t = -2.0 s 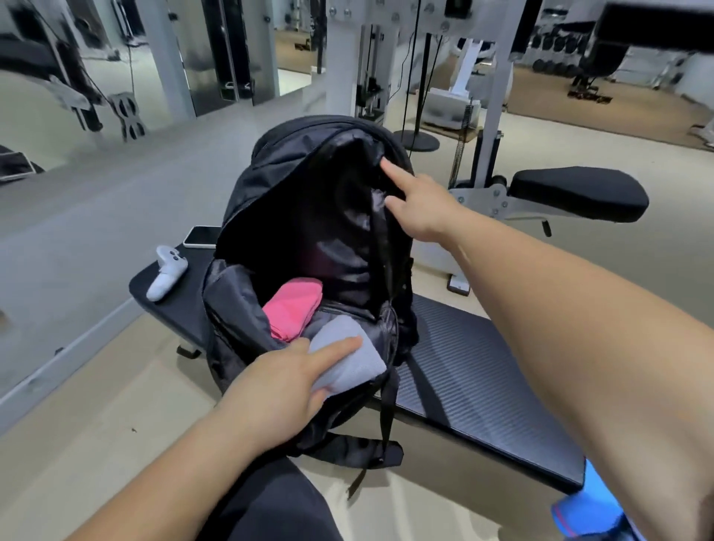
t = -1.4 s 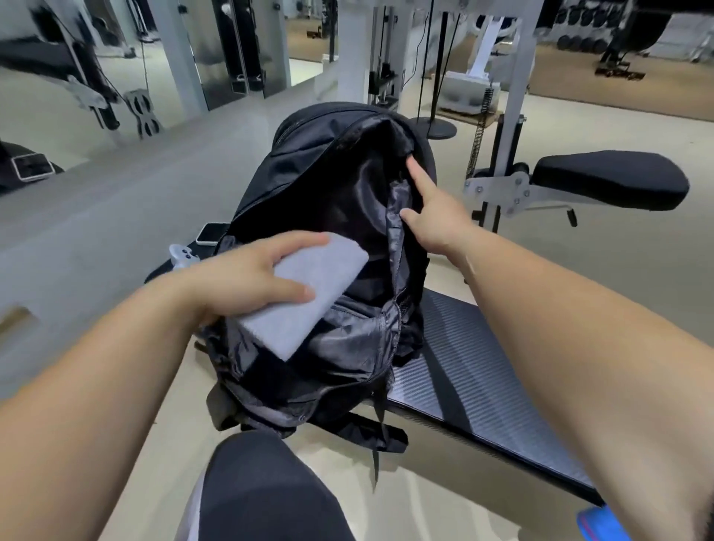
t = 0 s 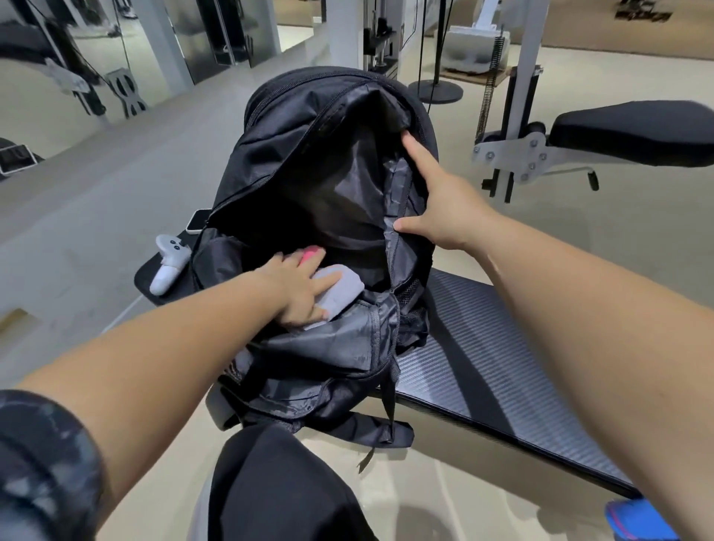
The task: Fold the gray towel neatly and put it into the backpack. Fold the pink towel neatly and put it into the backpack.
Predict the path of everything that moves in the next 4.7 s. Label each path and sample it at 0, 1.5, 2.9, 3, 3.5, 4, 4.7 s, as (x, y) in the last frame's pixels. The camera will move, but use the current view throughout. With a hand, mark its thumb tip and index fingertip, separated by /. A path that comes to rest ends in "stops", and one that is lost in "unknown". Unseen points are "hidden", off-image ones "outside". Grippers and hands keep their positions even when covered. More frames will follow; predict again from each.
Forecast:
gray towel: (332, 292) (314, 288) stops
pink towel: hidden outside outside outside (673, 485) (659, 517) (685, 479)
black backpack: (318, 251) (418, 320) stops
left hand: (330, 308)/(338, 267) (652, 430)/(639, 384) (708, 410)/(699, 421) (706, 421)/(703, 433) (687, 414)/(674, 423) (651, 407)/(649, 418) (502, 296)/(482, 307)
right hand: (395, 222)/(409, 130) (702, 418)/outside outside (704, 421)/(679, 375) (643, 388)/(644, 392) (585, 399)/(587, 398) outside

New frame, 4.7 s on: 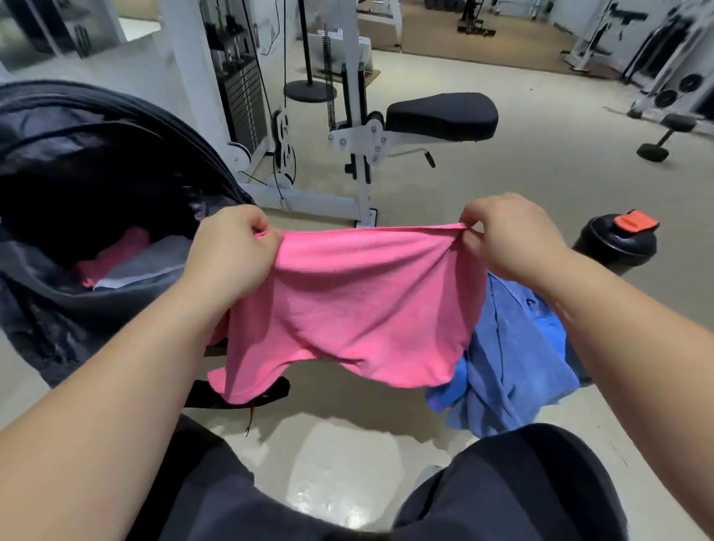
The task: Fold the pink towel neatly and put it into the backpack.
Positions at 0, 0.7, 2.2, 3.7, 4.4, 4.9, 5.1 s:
pink towel: (357, 303) (415, 347) (420, 310) (430, 315) (437, 314) (410, 298) (384, 291)
left hand: (282, 226)/(272, 239) (397, 296)/(393, 307) (385, 251)/(373, 243) (294, 319)/(281, 326) (299, 336)/(303, 331) (285, 315)/(297, 305) (261, 295)/(285, 286)
right hand: (467, 231)/(467, 229) (432, 282)/(452, 286) (502, 244)/(502, 242) (399, 325)/(410, 292) (314, 300)/(300, 292) (326, 223)/(332, 242) (333, 193)/(346, 216)

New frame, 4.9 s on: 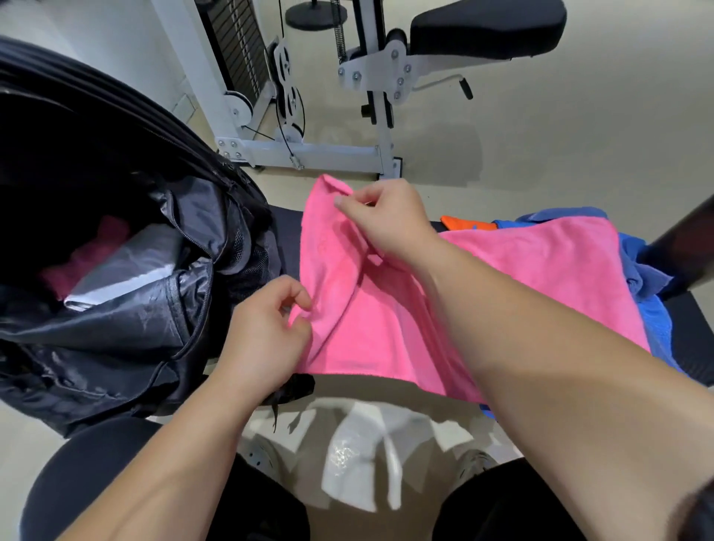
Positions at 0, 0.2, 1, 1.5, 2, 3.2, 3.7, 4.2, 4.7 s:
pink towel: (457, 296) (422, 289) (460, 302) (483, 305) (493, 302) (455, 325) (450, 314) (416, 300) (405, 301)
left hand: (296, 325)/(308, 315) (260, 307)/(289, 295) (383, 319)/(410, 290) (482, 360)/(497, 326) (499, 351)/(507, 318) (314, 372)/(307, 356) (405, 310)/(382, 263) (384, 298)/(349, 243) (432, 383)/(405, 360)
right hand: (339, 198)/(349, 222) (346, 154)/(365, 185) (377, 149)/(370, 179) (469, 242)/(476, 217) (478, 225)/(479, 226) (345, 381)/(367, 290) (406, 296)/(430, 253) (382, 275)/(400, 232) (398, 275)/(405, 242)

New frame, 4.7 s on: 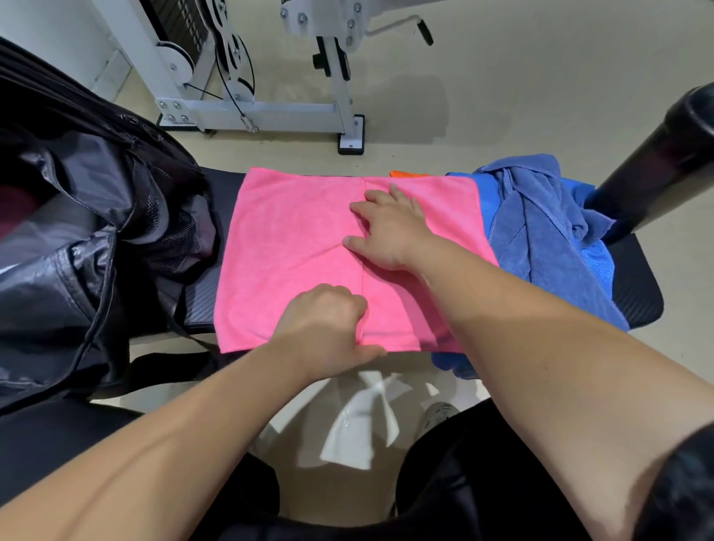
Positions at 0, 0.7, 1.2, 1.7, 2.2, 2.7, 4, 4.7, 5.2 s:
pink towel: (351, 262) (360, 258) (389, 260) (406, 250) (402, 262) (357, 269) (359, 282) (372, 201) (368, 236)
left hand: (379, 342)/(351, 322) (357, 308)/(343, 306) (466, 328)/(457, 323) (493, 319)/(481, 312) (405, 271)/(376, 234) (346, 311)/(316, 261) (290, 207)/(288, 202) (266, 107)/(271, 109) (274, 259)/(272, 258)
right hand: (345, 236)/(353, 201) (349, 208)/(362, 161) (443, 229)/(452, 198) (465, 192)/(474, 160) (417, 251)/(430, 202) (358, 306)/(374, 251) (437, 209)/(433, 205) (462, 109)/(464, 105) (462, 254)/(464, 252)

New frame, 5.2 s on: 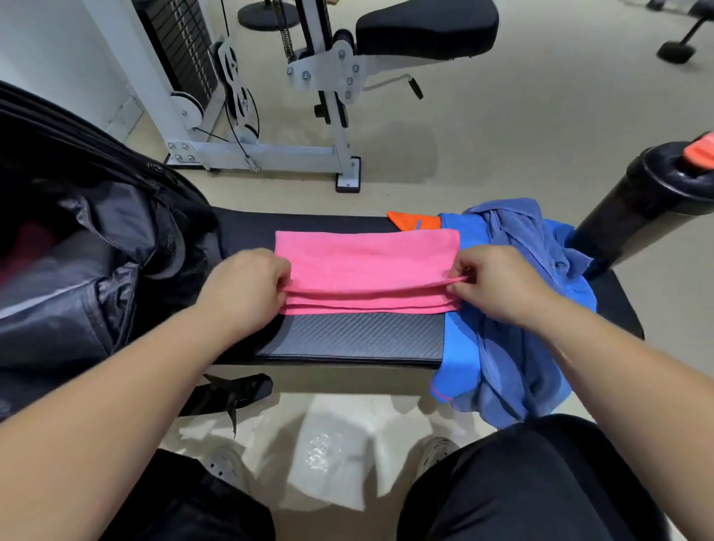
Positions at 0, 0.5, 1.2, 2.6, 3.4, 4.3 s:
pink towel: (368, 271) (364, 271) (362, 275) (368, 330) (357, 298) (359, 301)
left hand: (279, 292)/(277, 291) (307, 281)/(297, 276) (337, 280)/(322, 241) (281, 343)/(289, 300) (332, 293)/(341, 227) (415, 316)/(402, 265)
right hand: (455, 288)/(457, 287) (416, 279)/(434, 274) (380, 280)/(404, 236) (347, 336)/(363, 283) (390, 272)/(386, 258) (405, 292)/(396, 278)

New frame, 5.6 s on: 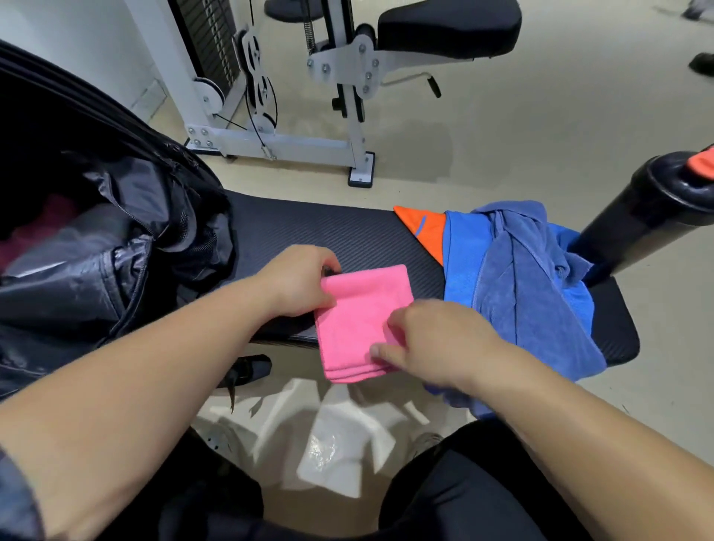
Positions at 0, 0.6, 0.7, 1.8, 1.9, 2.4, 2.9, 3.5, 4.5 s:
pink towel: (364, 321) (362, 315) (362, 311) (371, 276) (371, 275) (364, 282) (352, 328) (234, 306) (50, 252)
black backpack: (98, 229) (98, 229) (98, 229) (98, 229) (98, 229) (98, 229) (98, 229) (98, 229) (134, 210)
left hand: (331, 302)/(337, 273) (350, 320)/(347, 262) (350, 311)/(347, 260) (371, 249)/(364, 213) (367, 254)/(358, 222) (363, 266)/(352, 236) (351, 334)/(345, 283) (230, 316)/(236, 256) (58, 243)/(72, 211)
right hand: (372, 346)/(403, 338) (383, 322)/(370, 256) (383, 311)/(373, 262) (362, 319)/(380, 264) (365, 309)/(376, 265) (376, 262)/(382, 238) (359, 312)/(365, 272) (239, 268)/(249, 215) (39, 51)/(25, 35)

